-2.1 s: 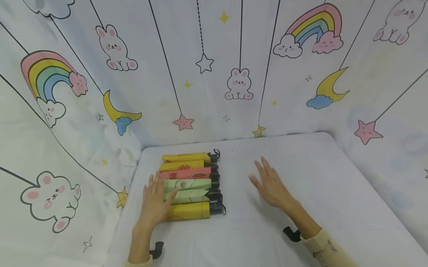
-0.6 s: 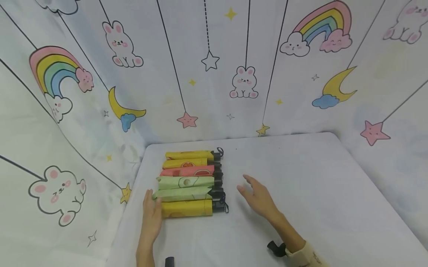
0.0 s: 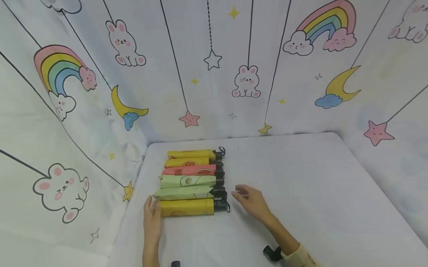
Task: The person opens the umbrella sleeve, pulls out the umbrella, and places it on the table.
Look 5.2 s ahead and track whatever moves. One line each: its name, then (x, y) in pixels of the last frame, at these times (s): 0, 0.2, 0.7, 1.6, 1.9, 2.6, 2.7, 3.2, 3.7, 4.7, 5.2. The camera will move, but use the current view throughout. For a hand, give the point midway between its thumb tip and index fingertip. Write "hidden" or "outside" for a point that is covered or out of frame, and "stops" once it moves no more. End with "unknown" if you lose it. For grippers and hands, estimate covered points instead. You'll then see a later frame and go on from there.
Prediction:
left hand: (152, 200) (152, 202) (150, 205) (150, 208) stops
right hand: (235, 191) (231, 194) (224, 202) (224, 207) (223, 204) (222, 203) (222, 202) (222, 202) (222, 203) (229, 202) (232, 201)

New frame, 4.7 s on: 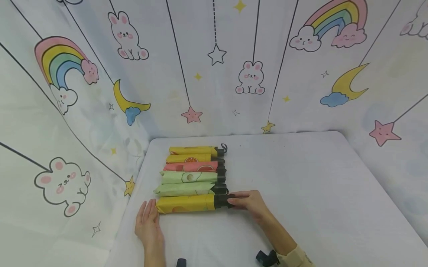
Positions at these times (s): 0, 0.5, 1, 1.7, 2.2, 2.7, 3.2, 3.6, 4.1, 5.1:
dark folded umbrella with yellow tip: (223, 200) (225, 201) (227, 201) (230, 200) (231, 199) (233, 198) (236, 198) (237, 196) (239, 197) (247, 198)
right hand: (230, 200) (233, 198) (236, 198) (240, 198) (242, 197) (247, 196) (253, 196) (255, 195) (261, 195) (280, 197)

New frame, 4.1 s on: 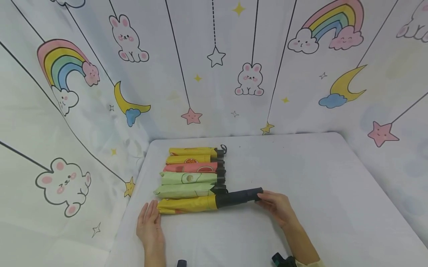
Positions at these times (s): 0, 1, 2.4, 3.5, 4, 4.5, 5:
dark folded umbrella with yellow tip: (239, 197) (246, 199) (257, 207) stops
left hand: (150, 205) (149, 205) (148, 206) (149, 205) (148, 203) (144, 198) (146, 193)
right hand: (260, 195) (279, 198) (293, 205) (295, 207) (296, 195) (285, 187) (271, 184)

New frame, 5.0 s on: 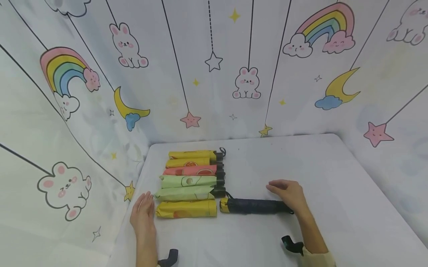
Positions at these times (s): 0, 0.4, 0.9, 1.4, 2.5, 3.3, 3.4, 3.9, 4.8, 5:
left hand: (146, 196) (147, 193) (149, 192) stops
right hand: (270, 185) (260, 184) (244, 182) (233, 183) (223, 193) (222, 192) stops

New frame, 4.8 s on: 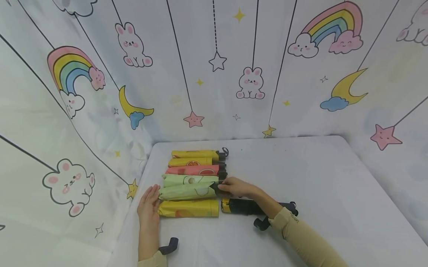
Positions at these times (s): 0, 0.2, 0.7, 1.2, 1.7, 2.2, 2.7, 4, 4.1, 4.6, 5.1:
dark folded umbrella with green striped tip: (217, 188) (217, 187) (217, 187) (219, 186) (220, 185) (223, 185) (226, 185) (232, 185) (233, 185) (236, 185) (241, 185)
right hand: (222, 192) (222, 190) (221, 188) (224, 186) (226, 186) (230, 186) (234, 185) (247, 184) (248, 184) (255, 184) (263, 184)

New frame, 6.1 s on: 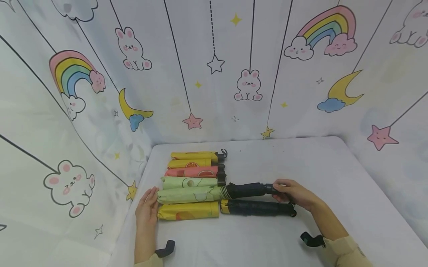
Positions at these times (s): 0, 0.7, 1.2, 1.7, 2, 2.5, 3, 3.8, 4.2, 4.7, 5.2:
left hand: (152, 192) (152, 193) (151, 194) (152, 193) (152, 193) (152, 193) (150, 192) (146, 183) (149, 179) (152, 178) (157, 179)
right hand: (275, 190) (284, 191) (287, 193) (285, 194) (285, 195) (282, 187) (272, 180) (255, 173) (244, 169) (234, 171) (228, 173)

